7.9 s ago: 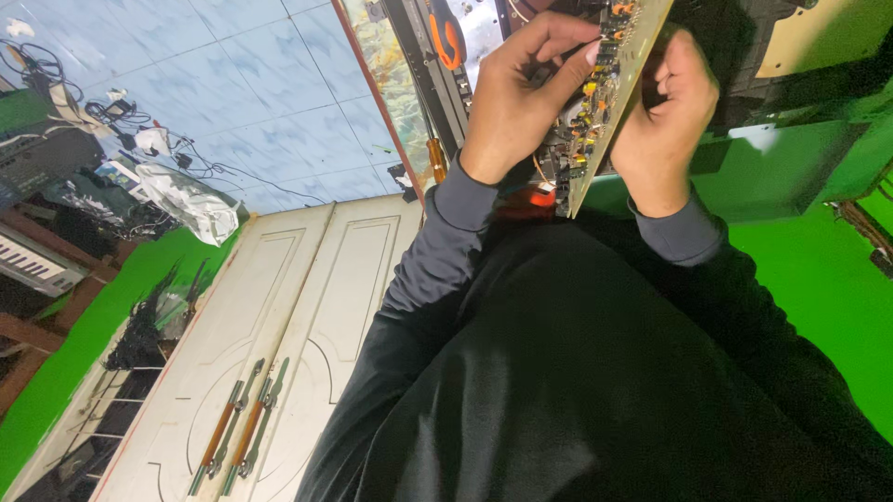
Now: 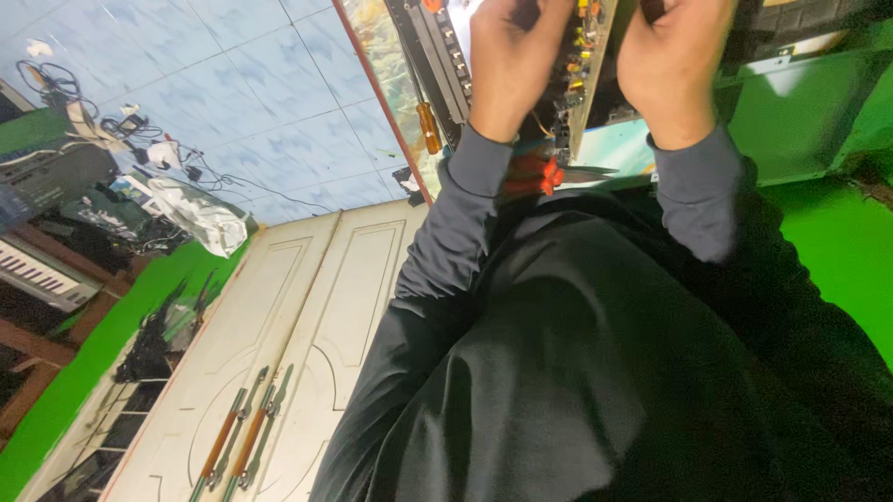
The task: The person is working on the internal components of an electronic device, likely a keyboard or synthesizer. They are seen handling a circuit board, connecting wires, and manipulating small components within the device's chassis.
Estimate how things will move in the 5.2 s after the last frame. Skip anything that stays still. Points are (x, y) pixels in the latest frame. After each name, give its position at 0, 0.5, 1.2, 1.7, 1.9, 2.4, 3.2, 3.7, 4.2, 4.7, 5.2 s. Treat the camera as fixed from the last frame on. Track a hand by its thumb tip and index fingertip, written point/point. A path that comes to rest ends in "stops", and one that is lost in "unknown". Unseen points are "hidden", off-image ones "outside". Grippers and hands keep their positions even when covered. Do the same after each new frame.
green and tan circuit board: (592, 49) (604, 43) (614, 60) (584, 55) (578, 18) outside (620, 17) (603, 24) (607, 30) (605, 32) (627, 29)
left hand: outside (571, 11)/outside (565, 16)/outside (547, 13)/outside (546, 8)/outside outside outside (577, 1)/outside (594, 0)/outside (592, 1)/outside (606, 2)/outside

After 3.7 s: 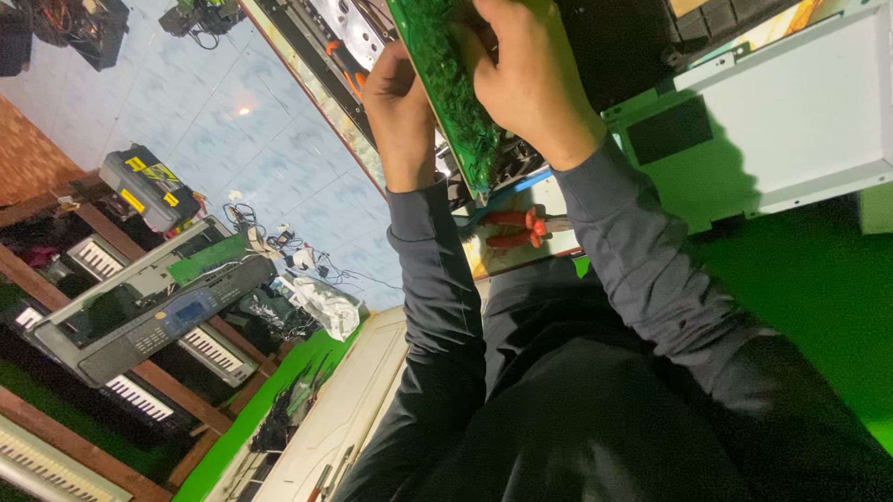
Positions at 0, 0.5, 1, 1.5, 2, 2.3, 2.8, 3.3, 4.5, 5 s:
green and tan circuit board: (446, 72) (454, 76) (452, 78) (468, 71) (446, 61) (432, 89) (405, 94) (385, 94) (425, 89) (429, 73)
left hand: (433, 58)/(434, 51) (441, 54)/(434, 29) (438, 56)/(442, 50) (452, 52)/(456, 43) (439, 61)/(438, 45) (419, 76)/(416, 58) (390, 89)/(380, 61) (361, 94)/(350, 74) (401, 65)/(400, 38) (402, 49)/(403, 26)
right hand: (464, 32)/(459, 8) (477, 29)/(467, 1) (477, 30)/(462, 6) (477, 31)/(474, 18) (452, 53)/(440, 21) (433, 73)/(424, 50) (389, 104)/(374, 64) (382, 95)/(372, 70) (409, 75)/(419, 56) (445, 40)/(448, 14)

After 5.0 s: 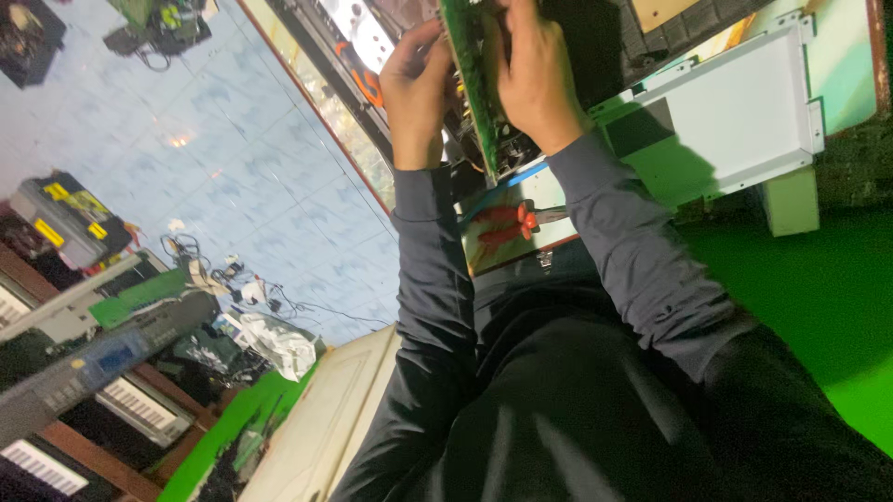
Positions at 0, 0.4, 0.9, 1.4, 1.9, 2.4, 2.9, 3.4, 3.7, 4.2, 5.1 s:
green and tan circuit board: (470, 59) (470, 58) (476, 45) (473, 56) (472, 66) (469, 73) (457, 75) (448, 83) (448, 82) (450, 88) (464, 82)
left hand: (445, 39)/(446, 21) (443, 33)/(449, 19) (448, 38)/(463, 26) (444, 53)/(450, 35) (449, 57)/(449, 34) (442, 52)/(448, 39) (445, 63)/(441, 45) (436, 71)/(440, 61) (434, 77)/(438, 67) (437, 76)/(441, 67) (463, 64)/(454, 41)
right hand: (490, 27)/(497, 3) (497, 11)/(505, 2) (501, 15)/outside (505, 19)/outside (501, 26)/(504, 6) (502, 25)/(509, 16) (495, 34)/(498, 15) (491, 52)/(487, 15) (490, 52)/(488, 17) (491, 60)/(485, 20) (495, 46)/(491, 25)

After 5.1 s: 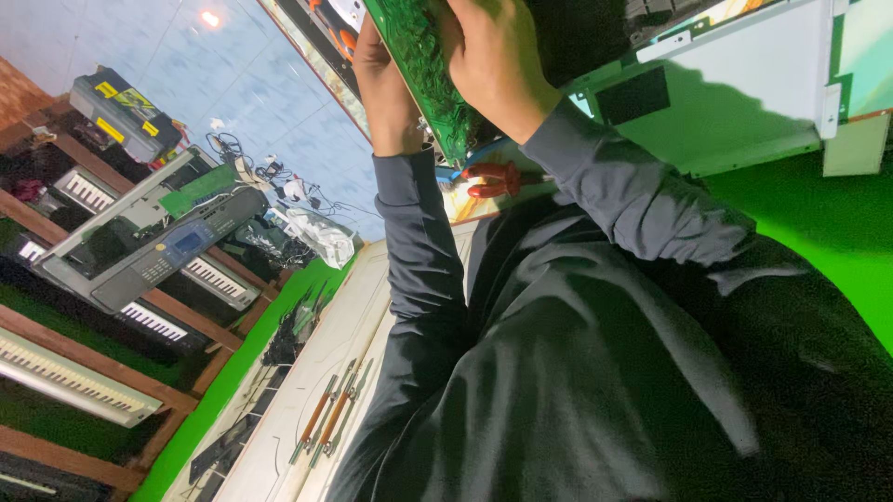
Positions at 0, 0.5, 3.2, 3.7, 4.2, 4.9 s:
left hand: (422, 30)/(409, 3) (422, 31)/(401, 0) (400, 21)/(398, 26) (402, 20)/(413, 11) (394, 13)/(405, 6) (392, 17)/(409, 33)

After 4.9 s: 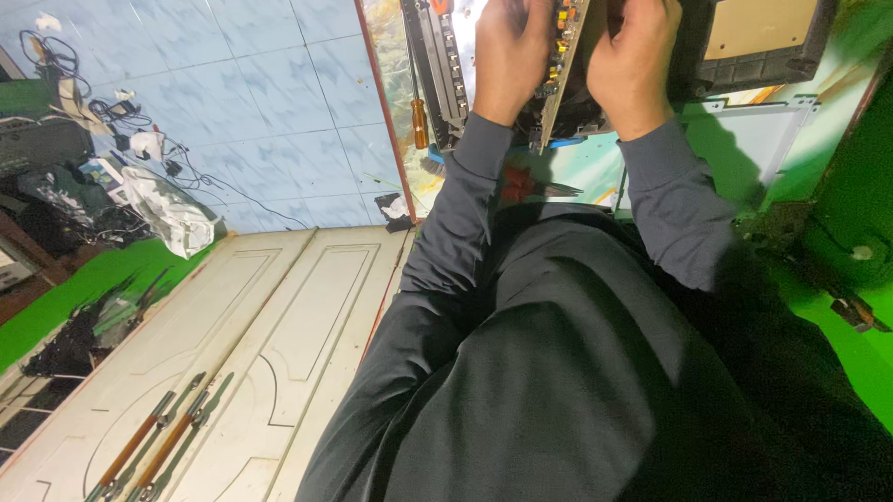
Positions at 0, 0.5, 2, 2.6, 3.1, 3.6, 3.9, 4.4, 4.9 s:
green and tan circuit board: (568, 42) (568, 44) (578, 2) outside (579, 1) (588, 11) (583, 11) (567, 30) (549, 93)
left hand: outside/(539, 15) outside/(543, 10) outside outside outside outside outside outside/(531, 3) (456, 113)/(452, 109)

